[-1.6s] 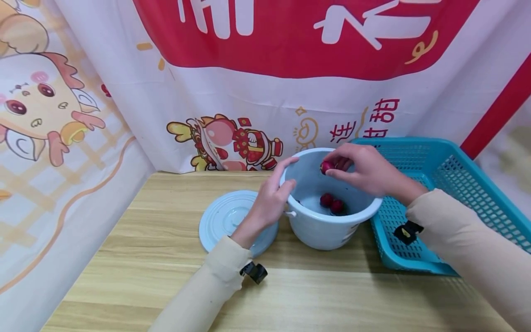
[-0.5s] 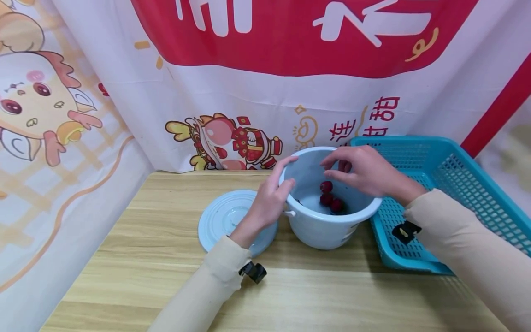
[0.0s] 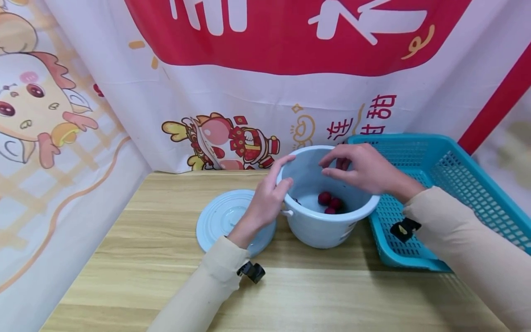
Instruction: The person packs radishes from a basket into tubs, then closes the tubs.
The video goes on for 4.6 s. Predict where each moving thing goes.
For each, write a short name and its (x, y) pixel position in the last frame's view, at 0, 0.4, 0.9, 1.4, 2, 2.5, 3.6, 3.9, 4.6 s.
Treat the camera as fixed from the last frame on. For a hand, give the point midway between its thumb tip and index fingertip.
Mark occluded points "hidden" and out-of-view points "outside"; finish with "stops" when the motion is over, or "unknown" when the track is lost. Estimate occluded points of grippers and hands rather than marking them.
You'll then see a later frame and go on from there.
right hand: (318, 170) (326, 160) (363, 142) (378, 143) (371, 161) (369, 174) unknown

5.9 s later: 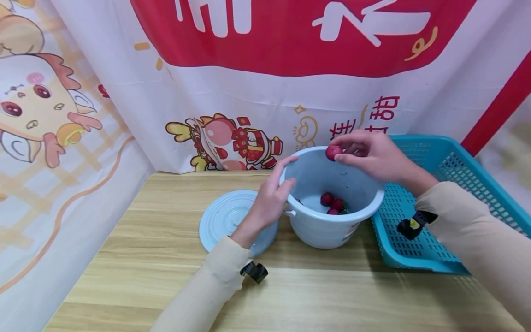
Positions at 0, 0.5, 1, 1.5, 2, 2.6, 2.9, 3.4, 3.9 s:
red radish: (333, 152) (321, 166) (321, 169) (321, 173) (313, 208) stops
right hand: (329, 152) (317, 168) (317, 171) (316, 174) (317, 173) (322, 157) (333, 145) (356, 137) (370, 138)

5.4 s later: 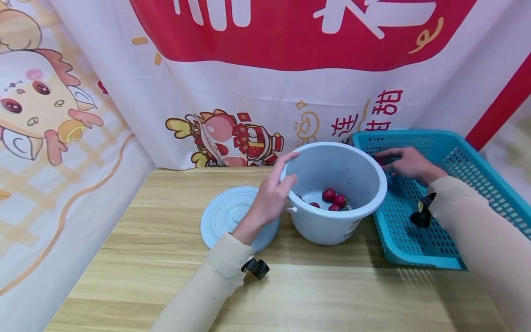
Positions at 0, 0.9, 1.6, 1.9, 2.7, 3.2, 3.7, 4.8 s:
red radish: hidden (383, 164) (376, 154) (372, 144) (352, 130) (326, 150) (322, 160) (317, 199)
right hand: (376, 162) (376, 165) (369, 154) (365, 141) (347, 127) (321, 148) (318, 161) (318, 163)

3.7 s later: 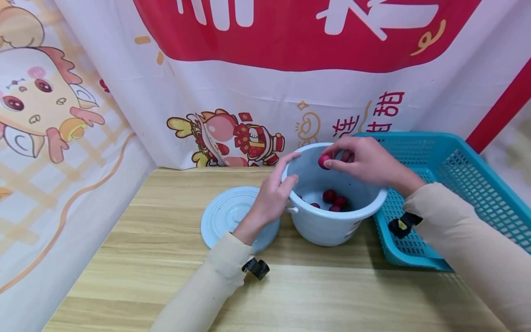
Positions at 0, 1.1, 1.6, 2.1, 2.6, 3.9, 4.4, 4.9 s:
red radish: (324, 161) (318, 199) stops
right hand: (319, 162) (319, 163) (331, 147) (356, 136) (366, 138) (364, 163) unknown

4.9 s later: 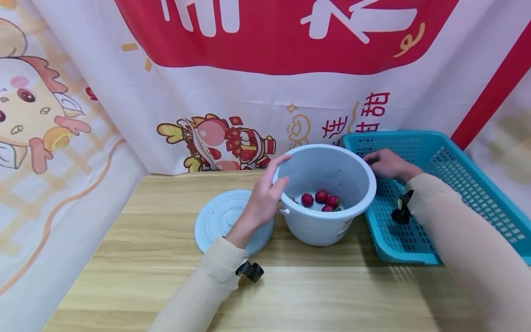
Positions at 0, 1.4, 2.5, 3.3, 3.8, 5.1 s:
light blue tub lid: (234, 223) (234, 223) (234, 223) (232, 225) (217, 217) hidden
left hand: (285, 165) (282, 159) (180, 185) (187, 209) (167, 201) unknown
right hand: (356, 164) (338, 126) (230, 171) (243, 208) (239, 195) unknown

